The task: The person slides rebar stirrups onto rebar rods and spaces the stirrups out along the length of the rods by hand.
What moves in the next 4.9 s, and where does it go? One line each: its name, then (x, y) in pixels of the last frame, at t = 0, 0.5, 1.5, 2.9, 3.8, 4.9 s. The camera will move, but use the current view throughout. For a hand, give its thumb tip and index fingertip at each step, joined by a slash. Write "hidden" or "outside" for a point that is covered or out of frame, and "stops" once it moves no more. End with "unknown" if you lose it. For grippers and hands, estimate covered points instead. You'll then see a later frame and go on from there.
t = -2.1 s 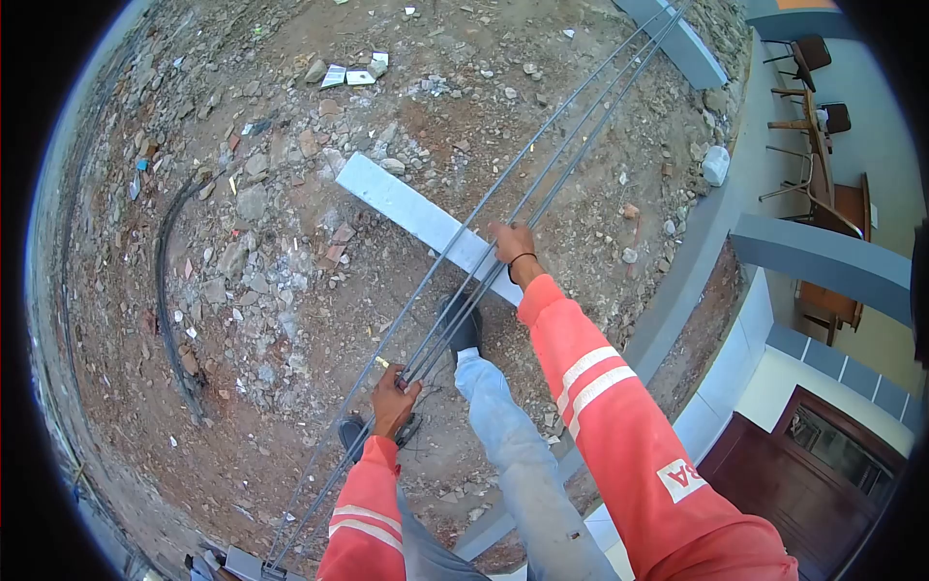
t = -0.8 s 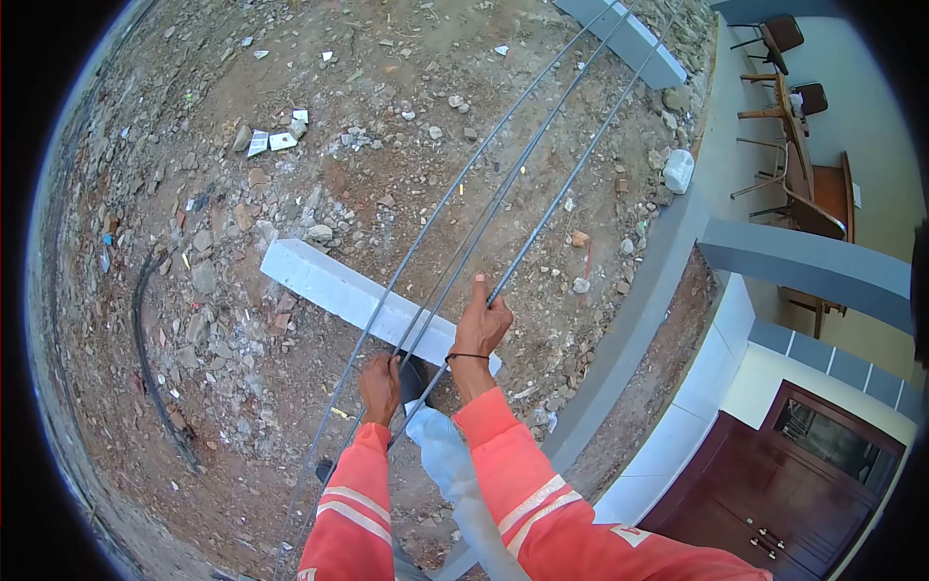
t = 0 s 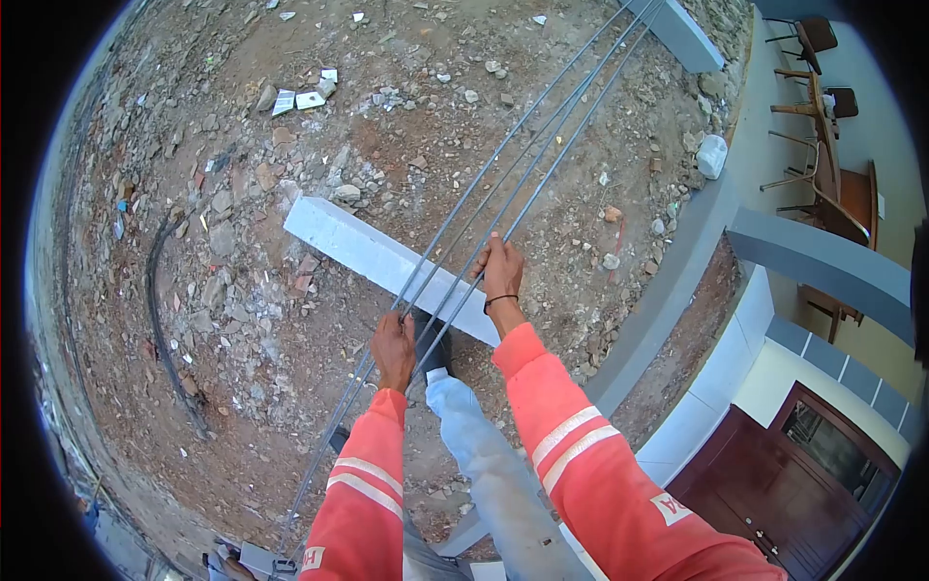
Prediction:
long steel rebar rods: (464, 250) (462, 258) (472, 253) (343, 440) (344, 470) (295, 411)
left hand: (408, 318)/(401, 322) (432, 329)/(405, 324) (431, 329)/(427, 332) (338, 427)/(326, 420) (352, 476)/(331, 465) unknown
right hand: (495, 230)/(485, 258) (490, 230)/(483, 239) (540, 250)/(519, 262) (335, 311)/(337, 304) (373, 438)/(354, 424) unknown

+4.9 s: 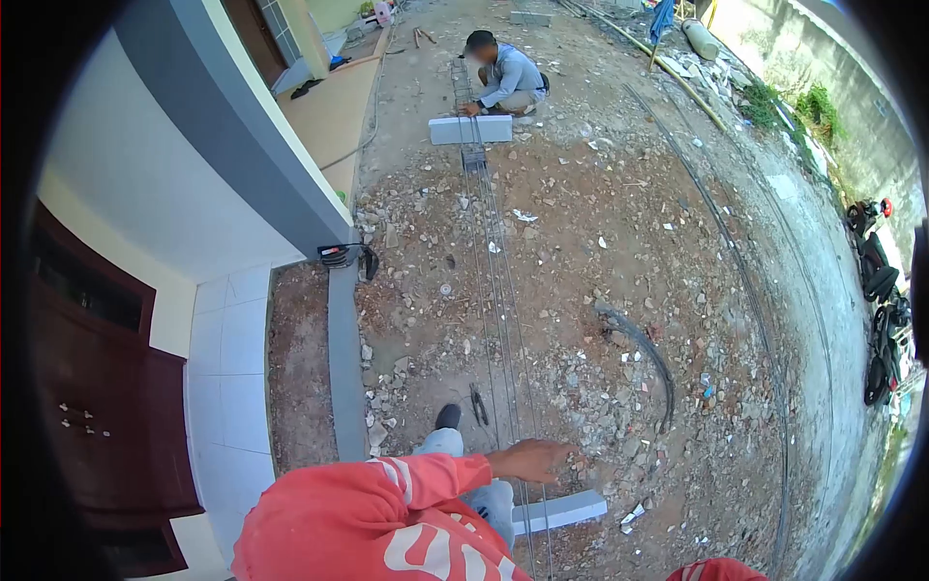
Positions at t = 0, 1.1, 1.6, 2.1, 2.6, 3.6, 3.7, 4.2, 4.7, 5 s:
small bunch of rebar stirrups: hidden hidden hidden hidden hidden (473, 133) (473, 134) (474, 142) (476, 159) hidden

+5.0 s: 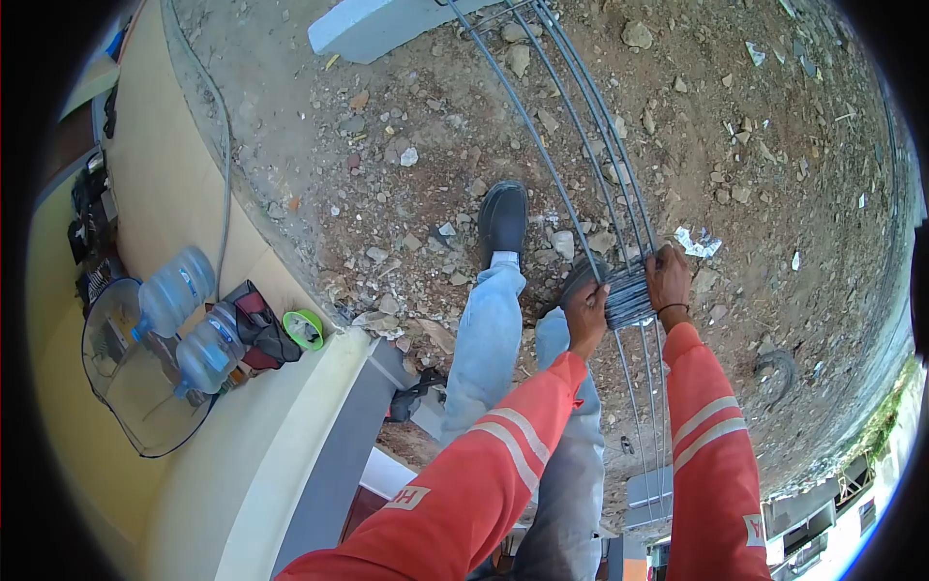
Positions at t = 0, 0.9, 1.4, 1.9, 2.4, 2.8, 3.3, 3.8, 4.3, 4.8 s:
large stack of rebar stirrups: (629, 298) (642, 321) (662, 322) (662, 322) (662, 322) (661, 332) (666, 345) (648, 336) stops
rectangular rebar stirrup: hidden (514, 17) (534, 44) (536, 54) (532, 50) (519, 49) stops
rectangular rebar stirrup: hidden hidden (638, 283) (553, 100) (557, 99) (557, 99) (557, 99) (557, 99) (566, 96) (573, 107)
rectangular rebar stirrup: hidden hidden hidden hidden hidden hidden hidden (640, 253) (619, 213) (612, 209)
left hand: (606, 283)/(603, 285) (492, 35)/(485, 7) (507, 55)/(512, 42) (504, 58)/(512, 49) (519, 74)/(520, 55) (605, 278)/(608, 266) (634, 324)/(636, 316) (616, 268)/(624, 256) (576, 126)/(575, 106) (555, 122)/(557, 109)
right hand: (649, 255)/(659, 257) (635, 294)/(651, 298) (624, 280)/(633, 286) (547, 105)/(559, 109) (567, 136)/(570, 145) (631, 335)/(631, 342) (645, 353)/(654, 359) (639, 350)/(649, 356) (663, 347)/(666, 348) (606, 224)/(598, 229)

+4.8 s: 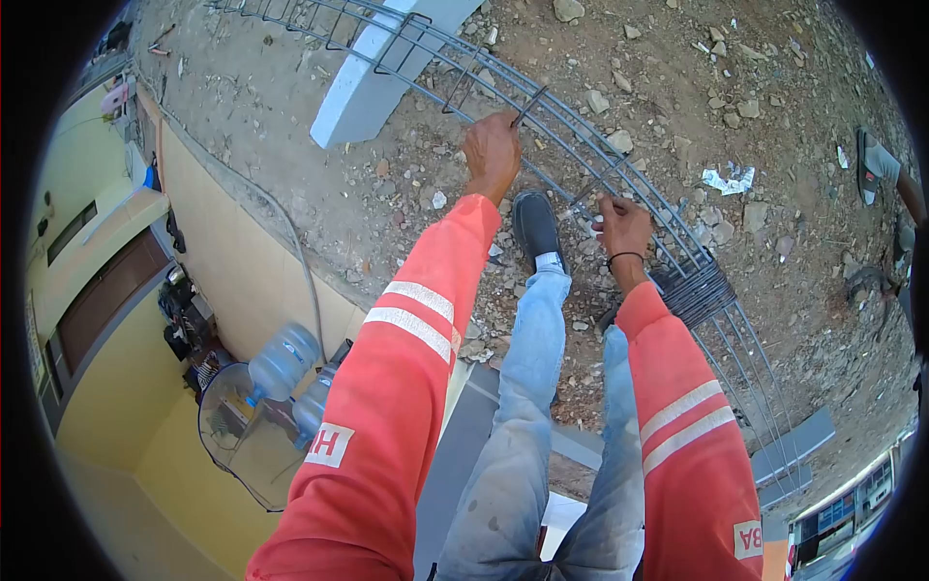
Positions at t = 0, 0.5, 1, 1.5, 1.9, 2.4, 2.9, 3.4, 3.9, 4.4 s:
large stack of rebar stirrups: (698, 295) (698, 295) (698, 295) (706, 294) (698, 302) (694, 294) (696, 291) (722, 333) (733, 362) (740, 361)
rectangular rebar stirrup: (527, 107) (518, 119) (526, 113) (587, 171) hidden hidden hidden hidden hidden hidden
rectangular rebar stirrup: (595, 182) (581, 169) (589, 171) hidden hidden hidden hidden hidden hidden hidden
rectangular rebar stirrup: hidden hidden hidden hidden hidden hidden hidden hidden (726, 352) (683, 280)
left hand: (512, 129)/(510, 118) (451, 95)/(446, 85) (527, 146)/(521, 135) (682, 290)/(678, 281) (658, 263)/(657, 257) (656, 261)/(653, 255) (648, 255)/(646, 247) (702, 355)/(703, 344) (716, 365)/(715, 356) (649, 278)/(641, 267)
right hand: (600, 197)/(601, 204) (576, 176)/(578, 185) (632, 247)/(636, 255) (705, 321)/(714, 316) (693, 319)/(694, 298) (688, 305)/(684, 285) (691, 310)/(687, 288) (718, 351)/(717, 334) (733, 349)/(729, 351) (689, 288)/(686, 287)

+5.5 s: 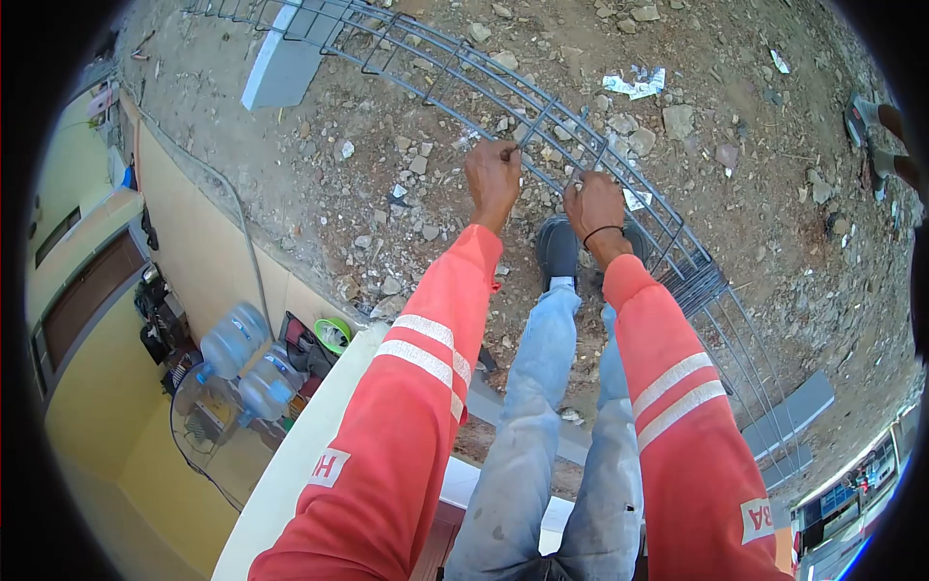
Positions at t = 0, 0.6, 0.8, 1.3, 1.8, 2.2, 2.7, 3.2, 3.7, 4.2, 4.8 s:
large stack of rebar stirrups: (697, 289) (697, 289) (697, 289) (696, 284) (700, 286) (699, 285) (692, 303) (698, 303) (703, 317) (701, 321) (704, 328)
rectangular rebar stirrup: (592, 163) (606, 173) (605, 178) (596, 184) stops
left hand: (517, 151)/(512, 146) (513, 150)/(508, 146) (515, 154)/(508, 147) (662, 272)/(657, 257) (670, 277)/(672, 259) (666, 266)/(667, 251) (673, 322)/(673, 307) (681, 315)/(669, 306) (656, 282)/(647, 273) (650, 269)/(646, 261) (663, 295)/(657, 287)
right hand: (573, 191)/(584, 183) (580, 198)/(592, 193) (585, 210)/(595, 200) (689, 293)/(708, 301) (694, 295)/(731, 299) (695, 303)/(730, 299) (702, 283)/(711, 272) (705, 271)/(713, 258) (716, 295)/(720, 281) (710, 302)/(710, 300) (707, 290)/(703, 282)

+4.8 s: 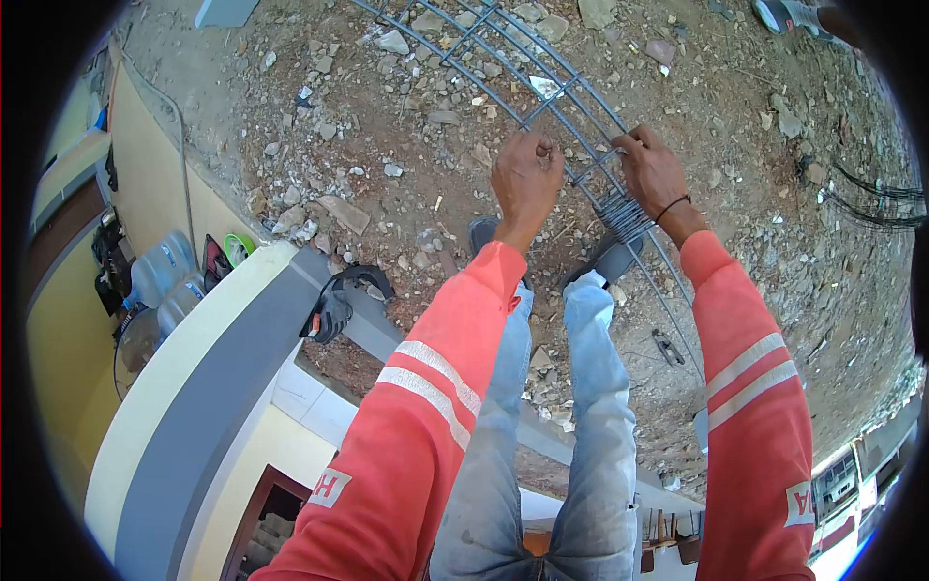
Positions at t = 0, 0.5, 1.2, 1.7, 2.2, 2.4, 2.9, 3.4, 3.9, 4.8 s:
large stack of rebar stirrups: (626, 215) (631, 213) (682, 293) (680, 297) (684, 294) (684, 294) (687, 291) (687, 291) (687, 291) (689, 300)
rectangular rebar stirrup: hidden hidden hidden (670, 276) (675, 273) (675, 274) (674, 257) (666, 248) (651, 227) (652, 222)
left hand: (555, 153)/(545, 144) (605, 215)/(596, 206) (664, 297)/(651, 289) (658, 294)/(648, 285) (654, 290)/(646, 284) (652, 285)/(641, 274) (652, 277)/(645, 265) (648, 276)/(641, 259) (628, 242)/(622, 242) (672, 305)/(665, 300)
right hand: (624, 160)/(619, 152) (643, 176)/(653, 168) (697, 265)/(706, 254) (694, 257)/(701, 247) (705, 257)/(705, 251) (704, 255)/(705, 250) (693, 232)/(698, 233) (688, 225)/(687, 222) (676, 202)/(679, 202) (704, 267)/(708, 260)

